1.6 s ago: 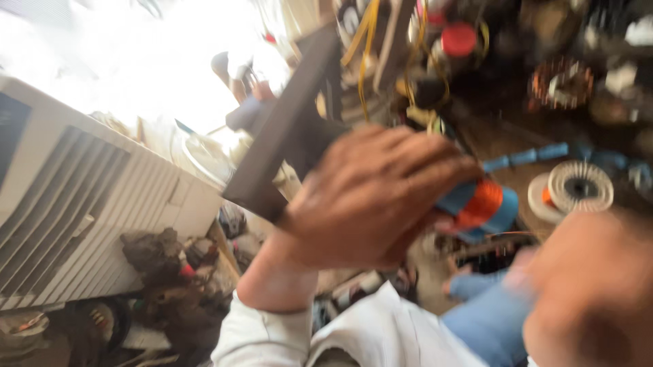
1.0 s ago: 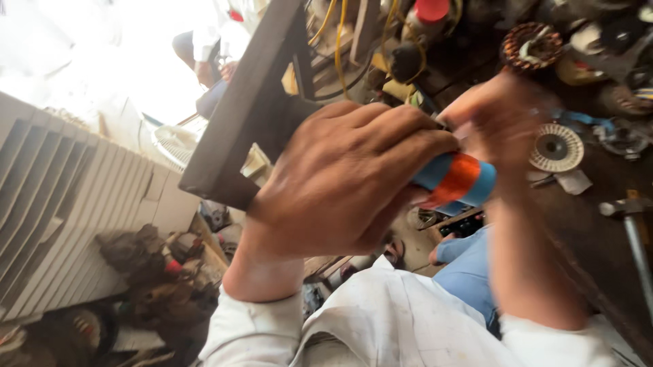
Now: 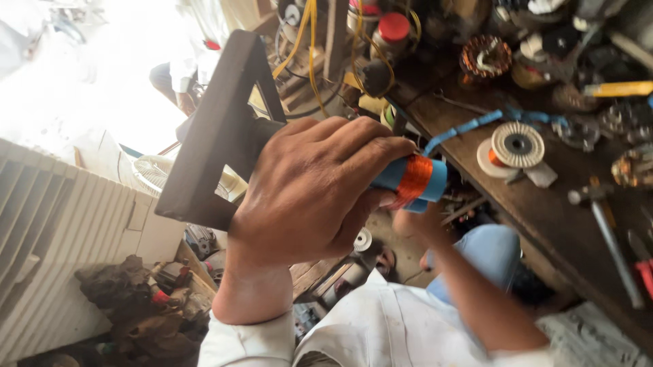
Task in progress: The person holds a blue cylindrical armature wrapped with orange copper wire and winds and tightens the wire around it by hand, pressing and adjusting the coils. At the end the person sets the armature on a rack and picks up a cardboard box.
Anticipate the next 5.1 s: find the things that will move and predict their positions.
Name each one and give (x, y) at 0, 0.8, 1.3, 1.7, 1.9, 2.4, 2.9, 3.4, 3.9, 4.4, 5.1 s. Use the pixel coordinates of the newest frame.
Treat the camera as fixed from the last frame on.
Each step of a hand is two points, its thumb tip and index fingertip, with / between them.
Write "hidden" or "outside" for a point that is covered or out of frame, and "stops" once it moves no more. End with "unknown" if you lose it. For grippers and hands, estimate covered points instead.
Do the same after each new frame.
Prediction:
blue tube winding form with copper coil and dark metal base: (412, 179) (441, 177) (425, 172) (427, 168) (428, 167) (422, 158) (443, 134) (432, 125) (430, 139) (426, 151) (425, 155)
left hand: (394, 201)/(411, 140) (414, 198)/(435, 137) (408, 192)/(425, 130) (405, 196)/(420, 131) (402, 194)/(421, 131) (404, 181)/(421, 121) (422, 164)/(436, 97) (409, 149)/(423, 86) (395, 160)/(420, 101) (396, 172)/(420, 108) (399, 181)/(420, 122)
right hand: (383, 177)/(383, 160) (465, 182)/(469, 179) (391, 194)/(391, 177) (387, 188)/(390, 172) (386, 188)/(387, 172) (381, 197)/(386, 180) (383, 225)/(386, 230) (375, 235)/(378, 237) (457, 262)/(460, 255) (434, 249)/(438, 245) (397, 157)/(394, 150)

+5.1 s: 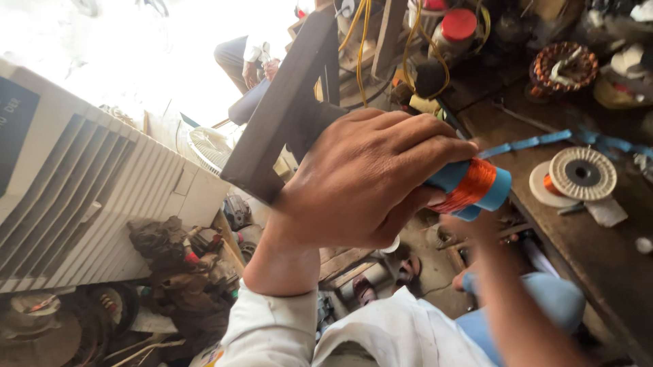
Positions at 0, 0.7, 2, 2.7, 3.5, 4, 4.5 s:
blue tube winding form with copper coil and dark metal base: (472, 185) (477, 186) (468, 178) (466, 196) (470, 201) (465, 215) (449, 206)
left hand: (437, 207)/(473, 147) (443, 217)/(474, 150) (434, 202)/(468, 135) (431, 214)/(468, 154) (449, 221)/(471, 159) (425, 220)/(464, 170) (413, 217)/(447, 162)
right hand: (443, 173)/(441, 165) (471, 253)/(471, 235) (427, 262)/(437, 257) (452, 149)/(457, 152) (494, 200)/(498, 198) (495, 170)/(493, 172) (470, 165)/(475, 154)

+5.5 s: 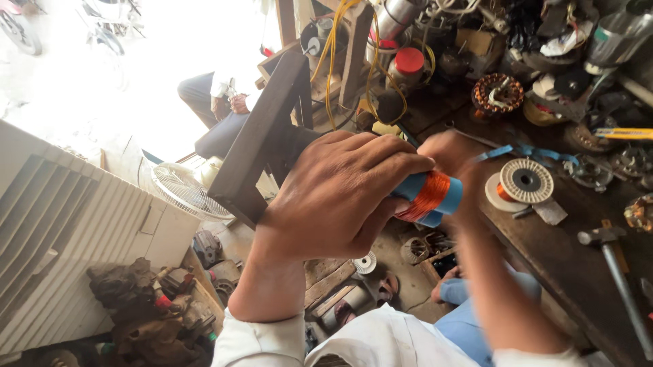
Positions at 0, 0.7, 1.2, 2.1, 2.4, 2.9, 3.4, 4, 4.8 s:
blue tube winding form with copper coil and dark metal base: (430, 194) (427, 180) (424, 200) (409, 198) (399, 193) (405, 194) (421, 201) (416, 207) (420, 211)
left hand: (398, 207)/(428, 159) (409, 208)/(420, 147) (392, 222)/(408, 172) (387, 215)/(400, 169) (385, 205)/(392, 166) (387, 215)/(393, 171) (391, 216)/(404, 174) (389, 223)/(395, 189) (400, 227)/(406, 187)
right hand: (419, 163)/(419, 161) (424, 266)/(430, 259) (400, 287)/(409, 289) (467, 235)/(472, 236) (375, 231)/(376, 217) (367, 253)/(374, 241) (378, 256)/(381, 250) (438, 260)/(440, 259) (379, 242)/(383, 227)

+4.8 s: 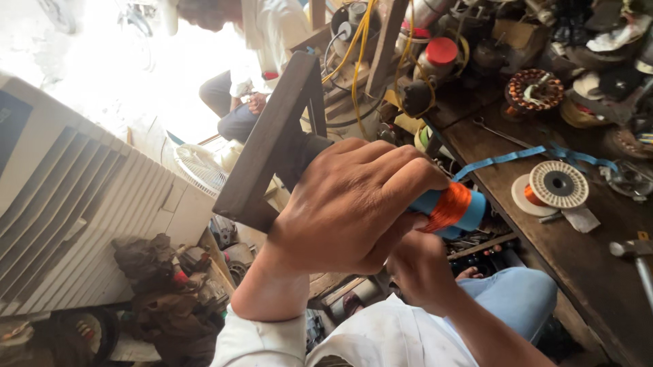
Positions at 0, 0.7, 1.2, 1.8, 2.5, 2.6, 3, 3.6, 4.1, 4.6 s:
blue tube winding form with copper coil and dark metal base: (449, 207) (443, 220) (442, 222) (442, 211) (450, 190) (456, 193) (445, 194) (440, 206) (441, 193) (447, 189)
left hand: (426, 221)/(438, 181) (418, 234)/(429, 196) (413, 234)/(422, 193) (415, 223)/(428, 174) (427, 212)/(436, 163) (429, 217)/(438, 171) (421, 204)/(432, 169) (414, 220)/(425, 181) (422, 207)/(425, 166) (428, 202)/(432, 162)
right hand: (397, 237)/(402, 222) (468, 241)/(483, 224) (482, 242)/(487, 219) (460, 174)/(459, 170) (401, 269)/(408, 265) (456, 259)/(465, 257) (390, 264)/(395, 250) (455, 245)/(454, 250) (464, 223)/(468, 222) (475, 231)/(473, 237)

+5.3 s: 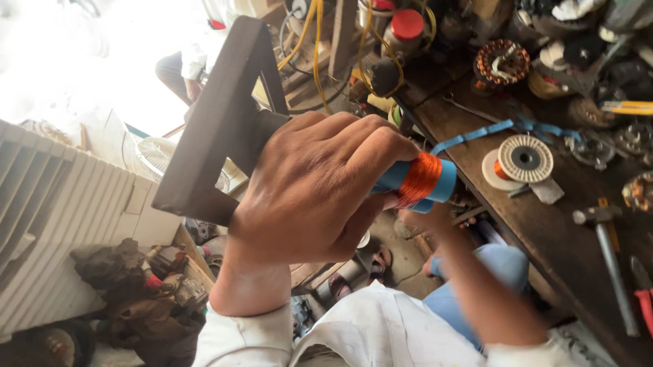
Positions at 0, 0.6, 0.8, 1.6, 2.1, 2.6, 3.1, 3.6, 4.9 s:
blue tube winding form with copper coil and dark metal base: (419, 178) (414, 190) (411, 199) (429, 199) (397, 105) (405, 90) (414, 85) (415, 79) (465, 209)
left hand: (401, 201)/(407, 150) (388, 200)/(399, 160) (383, 209)/(392, 170) (404, 214)/(411, 166) (398, 99)/(410, 62) (402, 88)/(412, 52) (406, 94)/(418, 47) (405, 106)/(412, 69) (444, 216)/(454, 178)
right hand: (417, 164)/(391, 176) (378, 198)/(380, 194) (427, 287)/(429, 286) (421, 149)/(422, 145) (415, 148)/(434, 132) (375, 127)/(401, 116) (388, 115)/(401, 115) (403, 121)/(417, 119) (447, 150)/(445, 150)

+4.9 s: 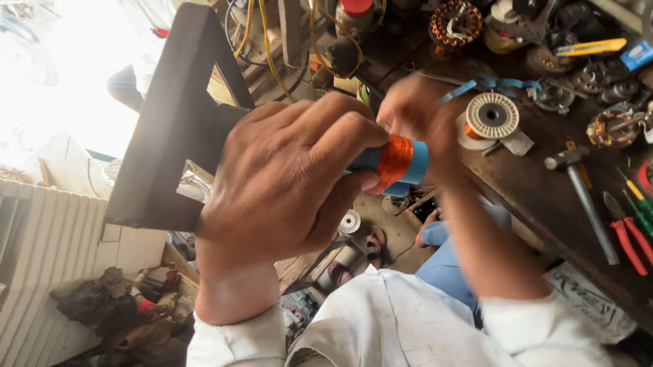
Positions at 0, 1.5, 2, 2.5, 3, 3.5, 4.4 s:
blue tube winding form with copper coil and dark metal base: (392, 163) (361, 157) (356, 149) (372, 154) (388, 142) (374, 159) (368, 165)
left hand: (376, 174)/(374, 135) (355, 174)/(332, 136) (337, 178)/(323, 130) (356, 177)/(332, 138) (367, 172)/(344, 131) (356, 184)/(339, 144) (349, 190)/(334, 146)
right hand: (389, 114)/(388, 114) (351, 165)/(361, 121) (360, 177)/(364, 178) (342, 211)/(348, 211) (372, 259)/(379, 253) (377, 276)/(379, 262) (371, 251)/(364, 223)

